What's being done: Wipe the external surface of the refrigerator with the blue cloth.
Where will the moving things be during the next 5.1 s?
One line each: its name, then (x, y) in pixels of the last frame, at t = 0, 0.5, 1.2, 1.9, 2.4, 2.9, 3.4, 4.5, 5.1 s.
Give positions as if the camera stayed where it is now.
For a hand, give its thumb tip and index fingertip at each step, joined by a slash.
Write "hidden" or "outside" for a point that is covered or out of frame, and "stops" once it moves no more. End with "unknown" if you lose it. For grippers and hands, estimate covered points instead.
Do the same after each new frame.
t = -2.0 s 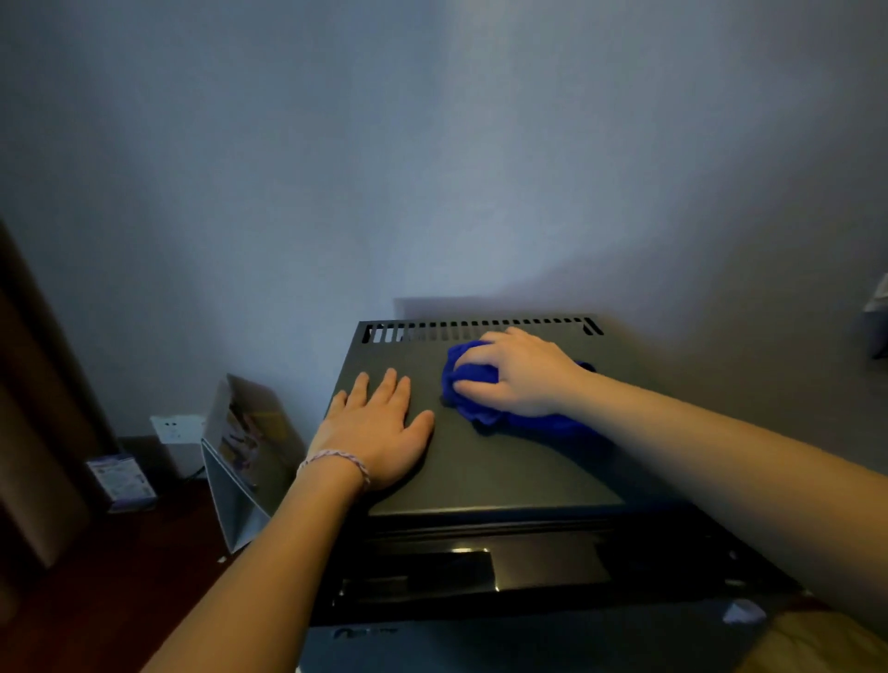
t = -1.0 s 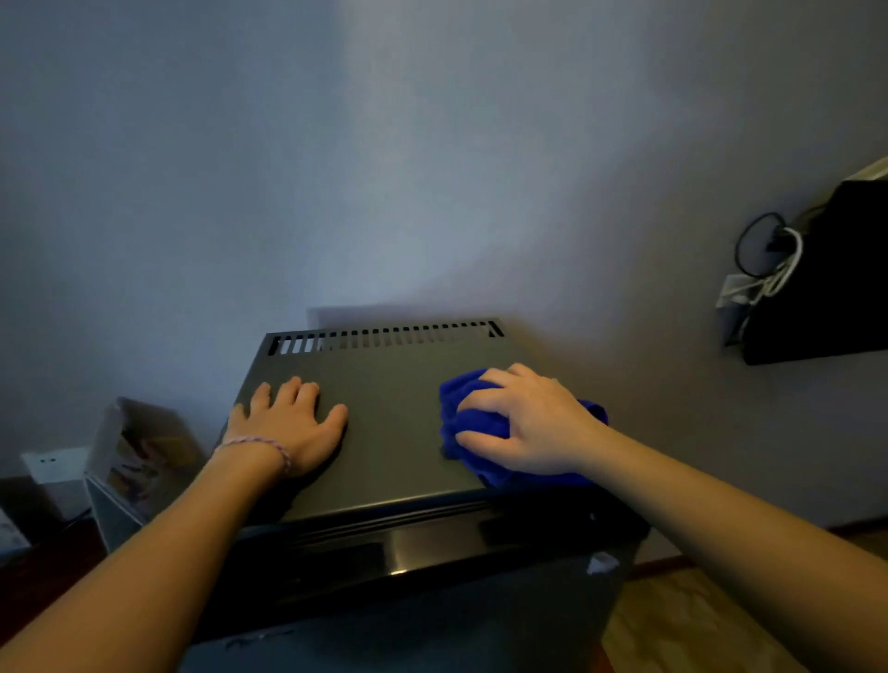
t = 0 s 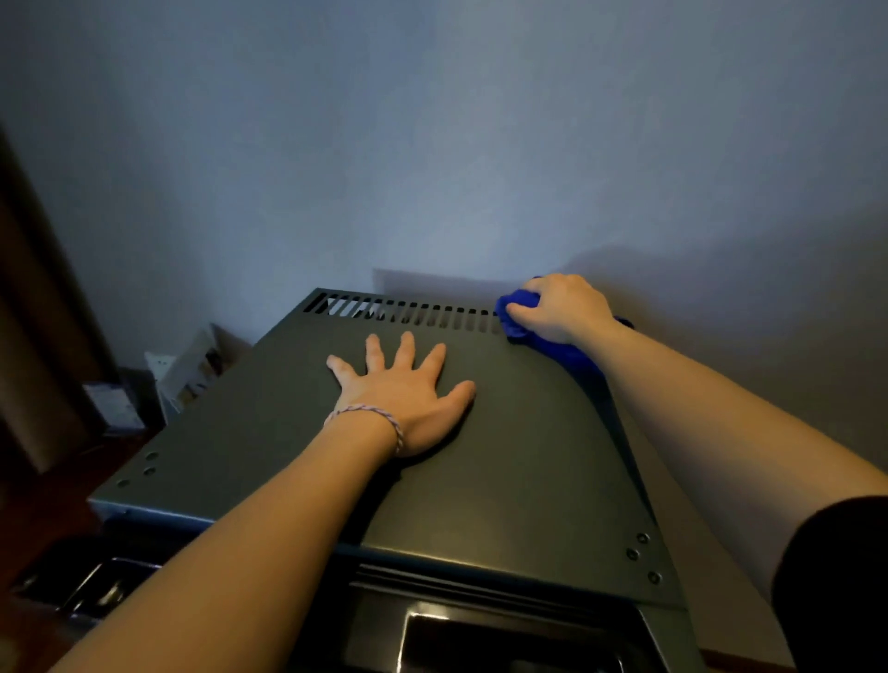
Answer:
blue cloth: (538, 327) (570, 431) (584, 402) (606, 436) (710, 509) (603, 383) (625, 472) (582, 490) (662, 490)
left hand: (470, 379)/(442, 338) (469, 384)/(436, 349) (489, 396)/(446, 358) (578, 394)/(529, 358) (607, 383)/(577, 351) (592, 369)/(576, 340) (594, 370)/(579, 342) (593, 370)/(577, 341) (586, 375)/(568, 346)
right hand: (514, 305)/(531, 317) (528, 424)/(527, 406) (551, 373)/(553, 376) (606, 421)/(613, 390) (691, 516)/(666, 474) (602, 358)/(591, 354) (621, 457)/(599, 446) (581, 473)/(562, 469) (659, 482)/(631, 461)

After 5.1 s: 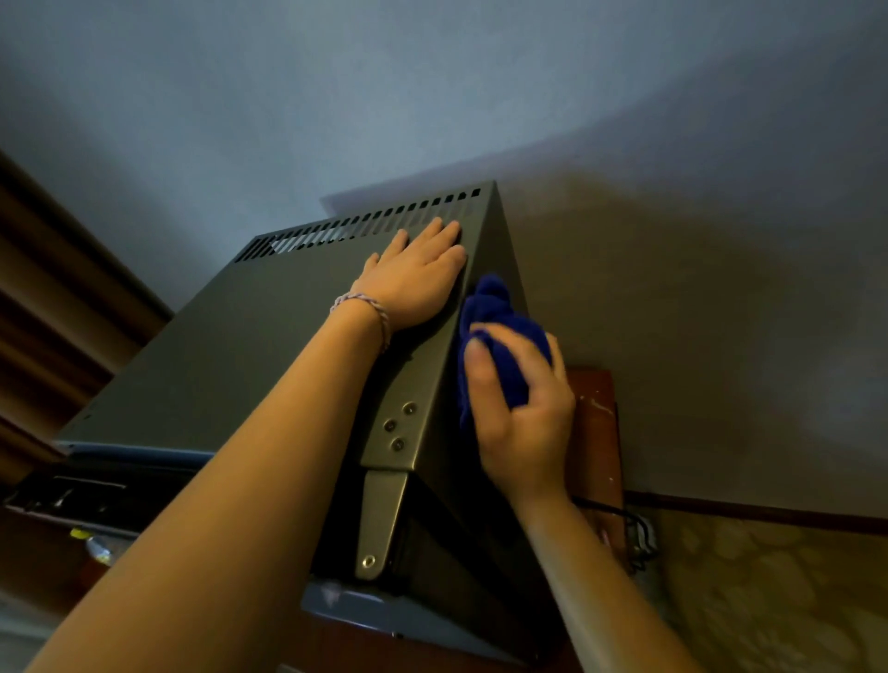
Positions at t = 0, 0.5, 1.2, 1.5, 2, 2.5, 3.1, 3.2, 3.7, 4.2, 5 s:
blue cloth: (499, 354) (535, 332) (498, 219) (513, 201) (541, 307) (514, 235) (547, 362) (539, 324) (539, 297) (552, 435) (527, 456)
left hand: (458, 249)/(455, 221) (460, 244)/(459, 216) (461, 246)/(441, 232) (453, 247)/(437, 220) (482, 249)/(445, 217) (484, 259)/(447, 219) (484, 255)/(449, 217) (484, 255)/(448, 215) (482, 259)/(454, 216) (484, 254)/(454, 213) (470, 354)/(431, 291)
right hand: (477, 346)/(474, 330) (523, 311)/(519, 315) (483, 191)/(479, 193) (499, 176)/(494, 192) (528, 291)/(522, 291) (500, 213)/(496, 212) (535, 348)/(525, 357) (523, 305)/(523, 302) (526, 283)/(524, 278) (540, 422)/(530, 422) (513, 454)/(503, 437)

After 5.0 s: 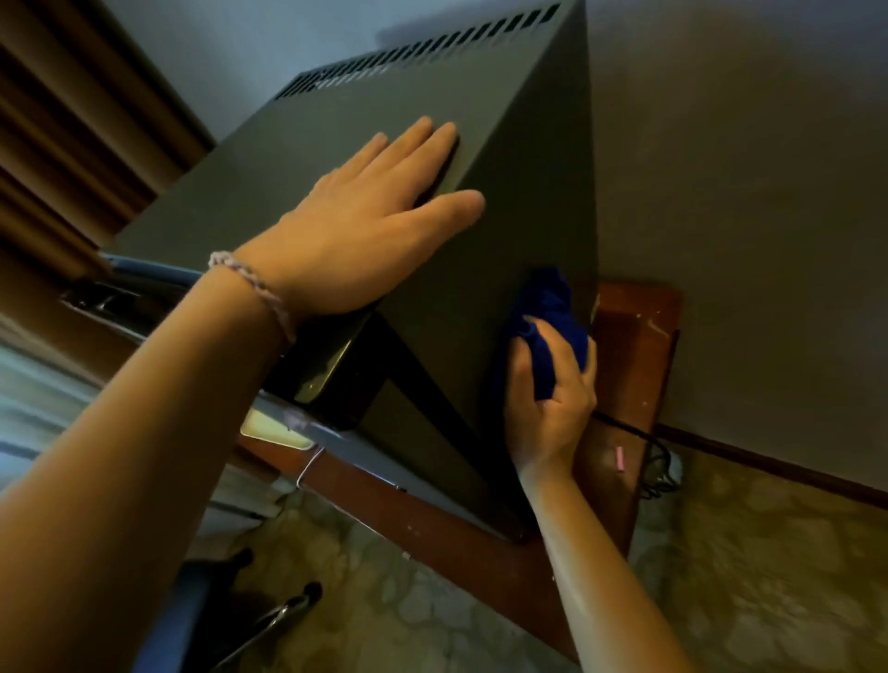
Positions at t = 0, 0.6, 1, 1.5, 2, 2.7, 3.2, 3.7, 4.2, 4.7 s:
blue cloth: (544, 347) (488, 281) (541, 462) (553, 422) (575, 380) (593, 341) (595, 331) (549, 423) (387, 418) (409, 493)
left hand: (482, 196)/(457, 121) (447, 186)/(448, 136) (471, 226)/(456, 113) (492, 241)/(476, 114) (501, 246)/(491, 108) (490, 235)/(490, 108) (481, 225)/(473, 109) (484, 222)/(469, 110) (315, 277)/(346, 202) (305, 286)/(339, 202)
right hand: (526, 339)/(523, 324) (452, 282)/(465, 249) (529, 438)/(540, 419) (537, 410)/(541, 392) (566, 366)/(574, 360) (586, 323)/(585, 324) (588, 312)/(586, 312) (534, 400)/(540, 392) (357, 360)/(373, 346) (411, 427)/(419, 415)

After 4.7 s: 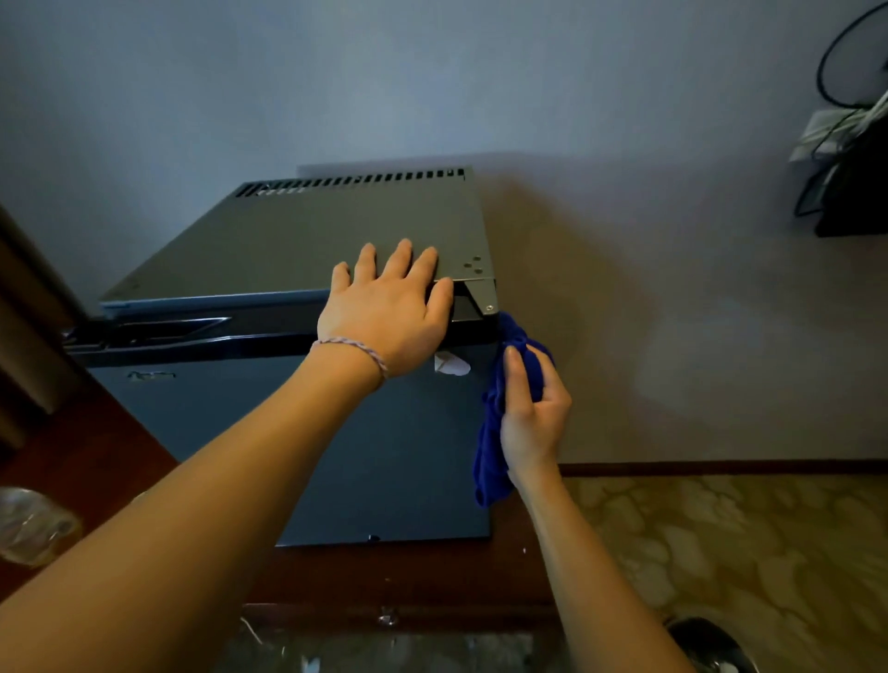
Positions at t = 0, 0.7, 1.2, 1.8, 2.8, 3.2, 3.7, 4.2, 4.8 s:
blue cloth: (505, 402) (494, 477) (498, 440) (500, 439) (500, 436) (473, 323) (285, 344) (149, 344) (152, 338)
left hand: (445, 278)/(431, 243) (440, 279)/(430, 245) (441, 278)/(429, 244) (441, 280)/(429, 247) (423, 291)/(416, 252) (165, 309)/(185, 275) (132, 283)/(175, 270) (115, 280)/(176, 280) (140, 279)/(182, 290)
right hand: (510, 350)/(495, 358) (502, 421)/(495, 418) (508, 400)/(500, 396) (511, 377)/(496, 375) (509, 372)/(498, 374) (412, 296)/(432, 284) (220, 317)/(263, 308) (89, 359)/(130, 346) (82, 348)/(146, 348)

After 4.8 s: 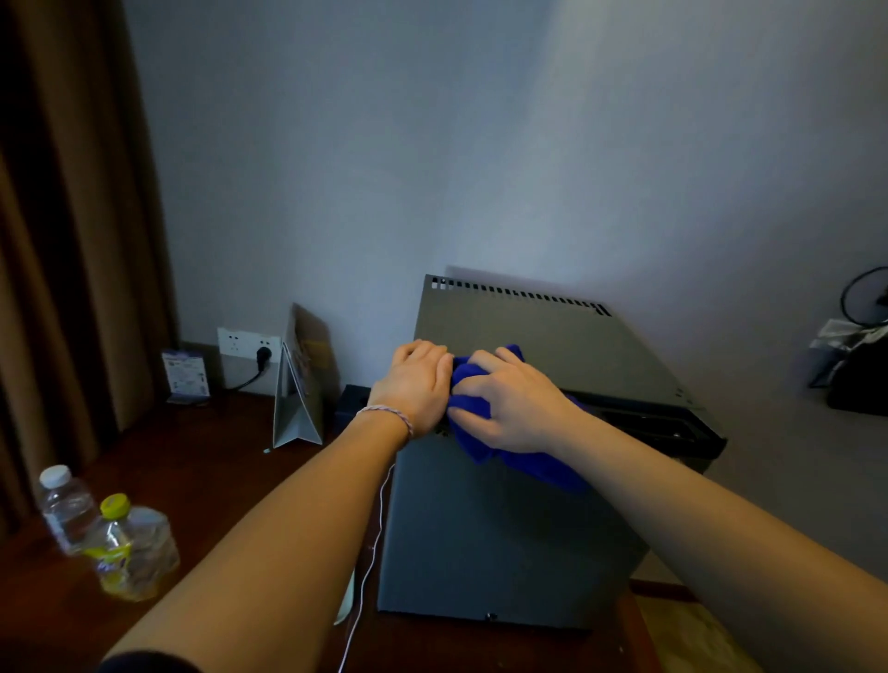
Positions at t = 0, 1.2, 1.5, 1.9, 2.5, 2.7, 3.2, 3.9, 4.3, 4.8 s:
blue cloth: (493, 409) (519, 417) (651, 446) (658, 440) (682, 444) (612, 436) (696, 452) (689, 453) (618, 443) (685, 455)
left hand: (442, 355)/(445, 365) (439, 359)/(436, 357) (474, 366)/(449, 376) (576, 384)/(562, 365) (561, 390)/(549, 363) (521, 390)/(501, 357) (525, 390)/(503, 355) (523, 391)/(503, 355) (524, 390)/(504, 357) (485, 394)/(448, 354)
right hand: (450, 409)/(460, 413) (477, 411)/(484, 415) (611, 423)/(605, 426) (619, 425)/(616, 429) (638, 431)/(642, 439) (577, 416)/(573, 419) (659, 432)/(662, 440) (653, 429)/(660, 444) (586, 418)/(589, 426) (648, 426)/(654, 435)

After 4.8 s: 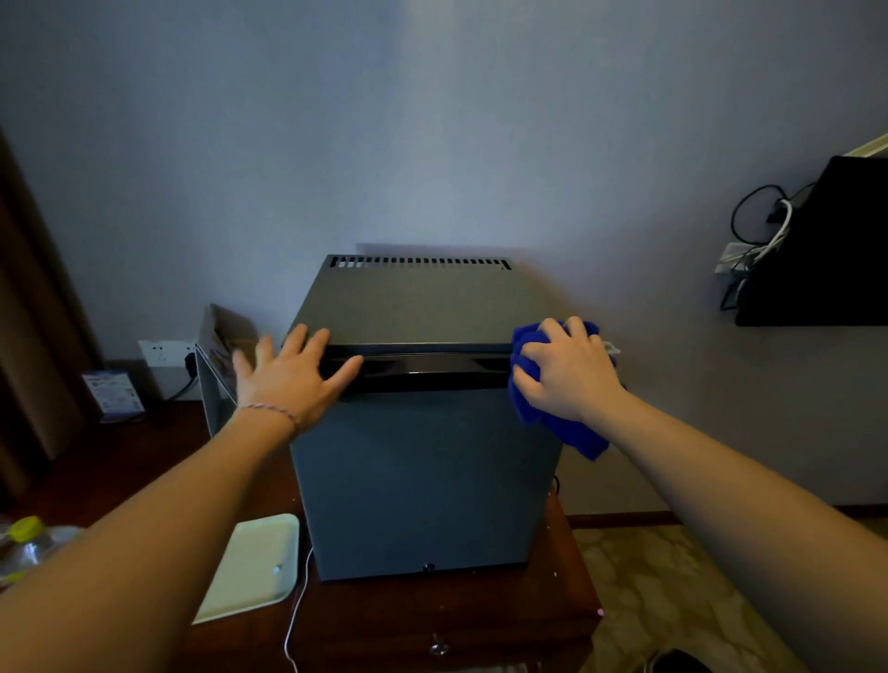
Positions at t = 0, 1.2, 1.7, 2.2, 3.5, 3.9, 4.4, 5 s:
blue cloth: (552, 386) (478, 398) (460, 470) (345, 435) (369, 415) (388, 415) (432, 417) (477, 423)
left hand: (357, 358)/(327, 326) (316, 425)/(297, 418) (315, 474)/(311, 475) (308, 477)/(311, 479) stops
right hand: (515, 365)/(527, 372) (451, 376)/(464, 370) (422, 468)/(436, 441) (300, 447)/(313, 428) (317, 415)/(336, 397) (338, 417)/(353, 392) (386, 409)/(408, 392) (432, 412)/(451, 389)

